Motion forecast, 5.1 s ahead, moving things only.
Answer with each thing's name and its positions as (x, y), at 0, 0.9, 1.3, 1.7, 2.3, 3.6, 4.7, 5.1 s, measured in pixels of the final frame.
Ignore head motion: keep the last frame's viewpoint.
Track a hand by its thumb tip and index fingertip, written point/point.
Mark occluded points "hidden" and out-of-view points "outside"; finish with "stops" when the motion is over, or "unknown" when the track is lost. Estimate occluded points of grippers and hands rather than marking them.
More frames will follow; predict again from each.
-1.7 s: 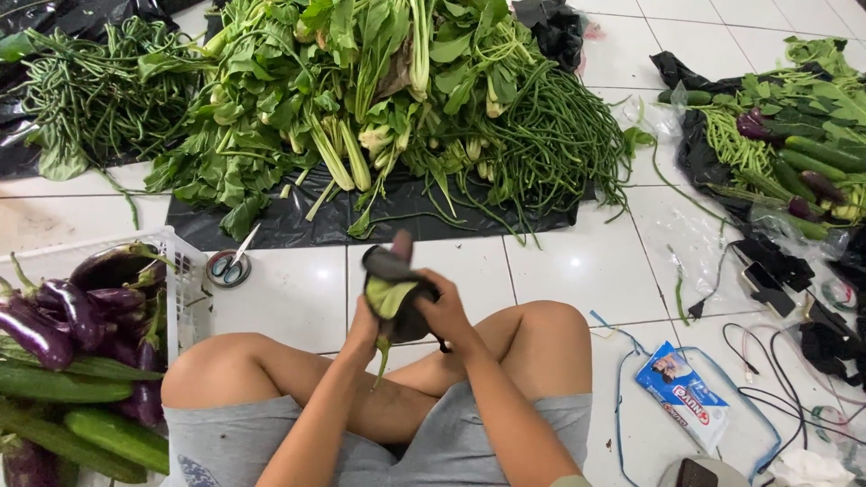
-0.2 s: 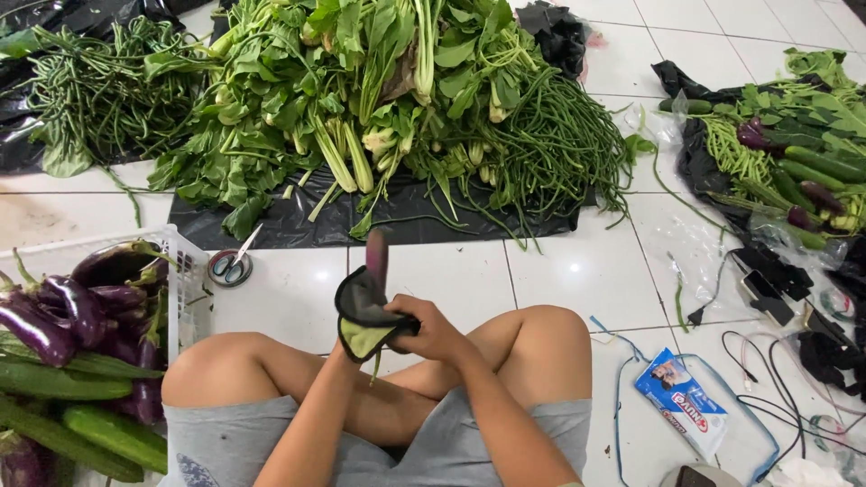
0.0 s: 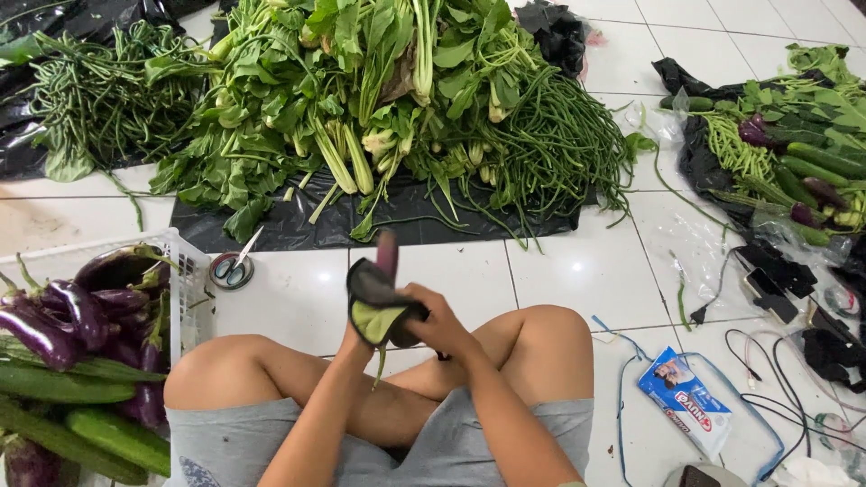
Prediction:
long purple eggplant: (384, 289) (392, 295) (401, 305) (392, 294) (390, 297) (406, 307) (409, 304) (388, 294)
gray and green cloth with black trim: (382, 306) (393, 296) (422, 276) (392, 302) (398, 295) (422, 279) (427, 275) (392, 309)
left hand: (375, 297)/(384, 297) (381, 295)/(393, 300) (391, 291)/(406, 296) (383, 300)/(394, 306) (383, 295)/(396, 297) (395, 294)/(406, 308) (397, 296)/(409, 307) (384, 301)/(395, 306)
right hand: (404, 325)/(393, 303) (413, 315)/(403, 291) (427, 289)/(427, 268) (413, 320)/(401, 295) (410, 317)/(403, 292) (428, 288)/(428, 271) (427, 282)/(431, 269) (403, 326)/(398, 305)

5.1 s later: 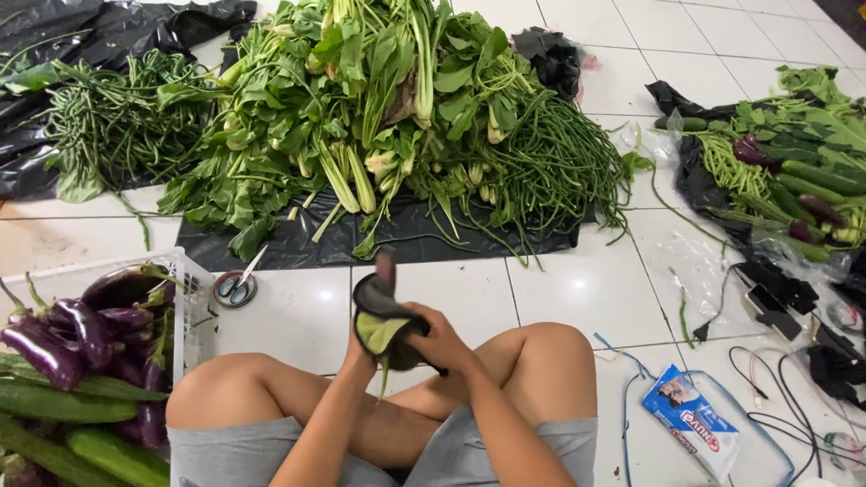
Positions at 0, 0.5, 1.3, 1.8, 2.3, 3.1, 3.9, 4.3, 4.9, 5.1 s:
long purple eggplant: (384, 307) (398, 319) (408, 315) (385, 310) (395, 321) (398, 321) (408, 314) (379, 309) (394, 321) (381, 310)
gray and green cloth with black trim: (387, 322) (416, 291) (430, 283) (383, 320) (406, 297) (415, 290) (430, 284) (378, 337) (408, 300) (379, 334)
left hand: (380, 314)/(392, 319) (387, 303)/(400, 321) (397, 309)/(410, 311) (376, 315)/(389, 321) (382, 310)/(396, 324) (387, 307)/(402, 315) (398, 308)/(411, 312) (377, 313)/(388, 319) (383, 308)/(399, 317) (376, 311)/(390, 322)
right hand: (398, 339)/(393, 317) (423, 307)/(421, 288) (434, 290)/(433, 274) (406, 340)/(392, 315) (420, 316)/(414, 296) (425, 307)/(427, 285) (431, 289)/(434, 271) (392, 354)/(384, 336) (413, 317)/(414, 300) (392, 353)/(385, 335)

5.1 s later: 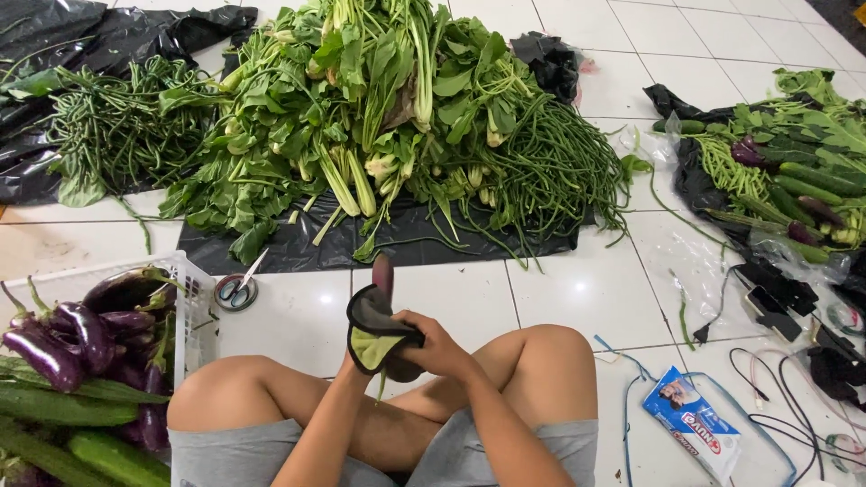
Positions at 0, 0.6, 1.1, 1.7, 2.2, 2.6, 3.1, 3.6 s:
long purple eggplant: (383, 310) (407, 320) (400, 322) (395, 327) (397, 324) (396, 326) (395, 327) (384, 314)
gray and green cloth with black trim: (380, 333) (426, 290) (413, 300) (403, 302) (409, 304) (408, 304) (404, 300) (401, 297)
left hand: (378, 311)/(391, 322) (397, 312)/(410, 316) (390, 309)/(403, 314) (399, 311)/(404, 321) (402, 308)/(404, 317) (402, 308)/(401, 319) (403, 310)/(400, 318) (389, 308)/(392, 308)
right hand: (394, 352)/(386, 334) (425, 298)/(433, 279) (424, 314)/(425, 288) (403, 326)/(406, 306) unknown

